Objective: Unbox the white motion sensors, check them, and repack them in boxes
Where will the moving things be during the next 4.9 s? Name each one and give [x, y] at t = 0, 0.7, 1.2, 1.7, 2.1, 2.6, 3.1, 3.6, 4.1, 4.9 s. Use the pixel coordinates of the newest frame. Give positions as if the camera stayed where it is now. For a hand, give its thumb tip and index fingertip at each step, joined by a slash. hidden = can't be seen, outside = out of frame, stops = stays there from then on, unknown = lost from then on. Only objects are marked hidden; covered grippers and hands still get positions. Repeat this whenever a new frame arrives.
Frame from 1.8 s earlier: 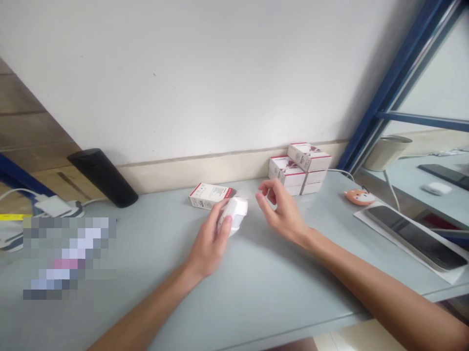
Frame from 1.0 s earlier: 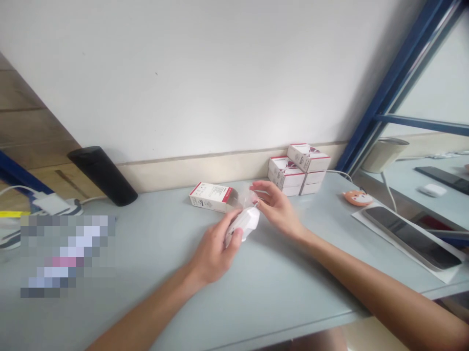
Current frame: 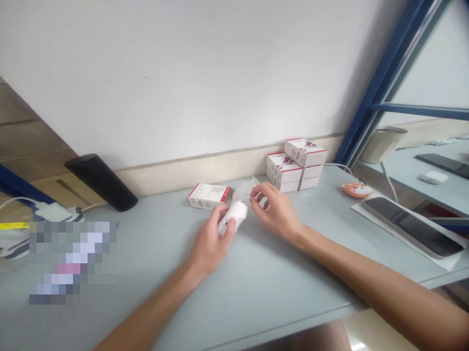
white motion sensor: [233, 217] [234, 218] [234, 220] [235, 216] [235, 212] [237, 208] [236, 208] [236, 211] stops
clear plastic bag: [245, 191] [242, 201] [250, 194] [244, 183] [257, 184] [251, 192] [239, 186] [242, 190] [242, 190] [243, 197]
right hand: [253, 200]/[253, 200] [250, 207]/[250, 209] [246, 211]/[244, 212] [243, 218]/[242, 219] [246, 200]/[242, 206] [248, 201]/[242, 202] [244, 206]/[243, 197] [250, 199]/[251, 202] [250, 202]/[248, 203] [243, 208]/[238, 200]

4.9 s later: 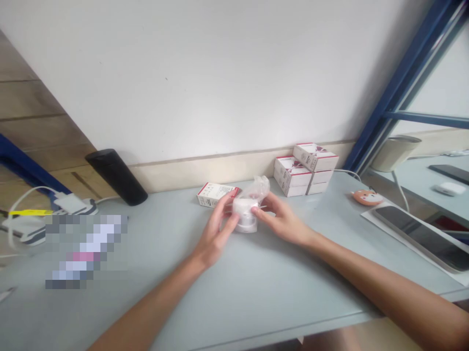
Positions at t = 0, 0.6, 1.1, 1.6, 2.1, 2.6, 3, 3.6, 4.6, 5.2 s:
white motion sensor: [245, 214] [248, 211] [247, 215] [246, 218] [245, 215] [248, 214] [248, 215] [237, 206] [233, 203] [238, 204]
clear plastic bag: [254, 197] [249, 197] [247, 202] [247, 206] [247, 206] [249, 209] [248, 210] [235, 203] stops
left hand: [239, 214]/[237, 192] [243, 215]/[242, 201] [238, 211]/[240, 206] [237, 212]/[244, 209] [243, 222]/[240, 200] [250, 228]/[249, 210] [250, 225]/[250, 217] [233, 200]/[239, 193] [229, 201]/[234, 194] [236, 204]/[239, 194]
right hand: [253, 208]/[248, 200] [250, 220]/[252, 190] [248, 229]/[244, 209] [245, 232]/[245, 216] [248, 235]/[245, 216] [251, 236]/[245, 219] [249, 237]/[246, 221] [258, 203]/[255, 198] [256, 213]/[258, 213] [256, 207]/[253, 197]

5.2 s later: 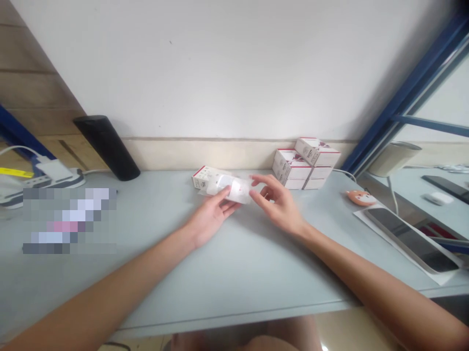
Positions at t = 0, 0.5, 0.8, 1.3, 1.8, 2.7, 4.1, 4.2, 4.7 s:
white motion sensor: [233, 189] [232, 191] [233, 193] [231, 193] [239, 193] [239, 201] [237, 198] [247, 186] [250, 185]
clear plastic bag: [232, 189] [230, 191] [234, 193] [233, 194] [239, 193] [239, 201] [235, 195] [245, 183] [250, 182]
red and white sensor box: [206, 178] [206, 178] [206, 178] [206, 178] [206, 178] [206, 178] [206, 178] [206, 178] [217, 186]
left hand: [232, 188]/[236, 180] [233, 190]/[234, 181] [235, 194]/[235, 181] [236, 194]/[234, 180] [247, 207]/[227, 173] [239, 195]/[234, 191] [228, 186]/[227, 183] [226, 190]/[226, 177] [221, 198]/[233, 194]
right hand: [252, 193]/[249, 183] [258, 187]/[262, 183] [252, 189]/[253, 173] [261, 179]/[253, 182] [257, 191]/[259, 190] [255, 188]/[259, 200] [243, 216]/[238, 188] [248, 203]/[245, 186] [246, 197]/[252, 184]

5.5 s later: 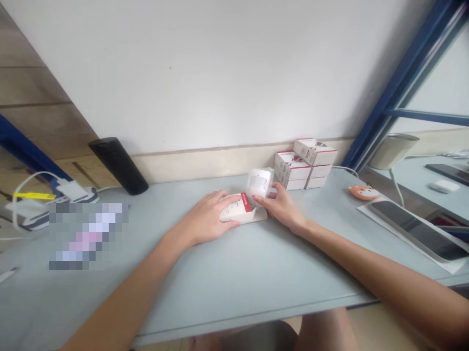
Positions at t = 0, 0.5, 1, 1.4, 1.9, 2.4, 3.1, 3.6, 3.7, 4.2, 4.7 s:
white motion sensor: [259, 184] [266, 175] [257, 178] [246, 185] [246, 185] [244, 194] hidden hidden hidden hidden hidden
clear plastic bag: [260, 181] [269, 171] [261, 173] hidden hidden hidden hidden hidden hidden hidden hidden
red and white sensor box: [234, 208] [239, 201] [236, 197] [237, 197] [243, 199] [255, 210] [254, 211] [252, 216] [249, 216] [244, 217] [249, 217]
left hand: [235, 221]/[240, 198] [244, 214]/[252, 191] [242, 209]/[244, 187] [241, 209]/[240, 182] [242, 212]/[239, 185] [250, 214]/[238, 196] [246, 209]/[245, 202] [240, 206]/[244, 204] [239, 205]/[241, 199] [242, 209]/[250, 196] [239, 208]/[246, 197]
right hand: [253, 195]/[263, 189] [257, 188]/[265, 178] [262, 184]/[264, 177] [259, 189]/[248, 194] [260, 197]/[252, 189] [263, 202]/[254, 197] [261, 196]/[251, 184] [259, 197]/[260, 174] [259, 196]/[263, 176] [258, 204]/[255, 199] [259, 205]/[259, 203]

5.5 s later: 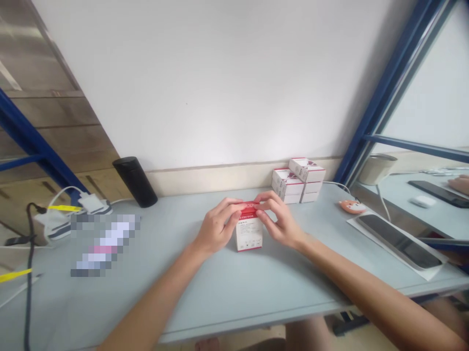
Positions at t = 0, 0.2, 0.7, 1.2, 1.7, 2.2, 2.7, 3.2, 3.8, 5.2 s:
red and white sensor box: [248, 229] [247, 226] [232, 211] [226, 212] [221, 200] [221, 195] stops
red and white sensor box: [288, 180] [288, 180] [288, 180] [288, 180] [288, 180] [287, 179] [277, 184] [243, 203] [260, 211] [254, 213]
left hand: [238, 215]/[247, 210] [243, 217]/[244, 206] [216, 208]/[216, 198] [218, 204]/[221, 196] [217, 211]/[220, 200] [218, 205]/[222, 194] [220, 207]/[223, 195] [235, 203]/[226, 192] [257, 221]/[247, 199] [253, 222]/[251, 222]
right hand: [260, 212]/[257, 214] [257, 214]/[254, 207] [249, 224]/[241, 212] [252, 231]/[236, 217] [281, 196]/[272, 188] [287, 196]/[282, 180] [280, 198]/[270, 190] [252, 225]/[257, 211] [260, 220]/[265, 204] [270, 209]/[262, 202]

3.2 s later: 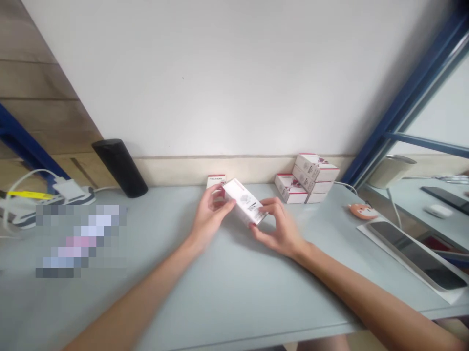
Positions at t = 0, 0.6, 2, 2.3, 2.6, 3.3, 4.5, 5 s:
red and white sensor box: [244, 202] [264, 213] [258, 216] [248, 212] [250, 211] [250, 207] [251, 212] [245, 215]
left hand: [234, 200]/[225, 186] [259, 223]/[249, 197] [253, 224]/[253, 224] [248, 222]/[247, 225] [251, 222]/[251, 222] [249, 219]/[253, 214] [243, 226]/[262, 226] [243, 229]/[263, 231]
right hand: [252, 227]/[259, 211] [263, 222]/[270, 204] [276, 211]/[268, 202] [272, 207]/[261, 203] [269, 213]/[260, 206] [271, 208]/[267, 206] [264, 215]/[263, 192] [263, 220]/[256, 203]

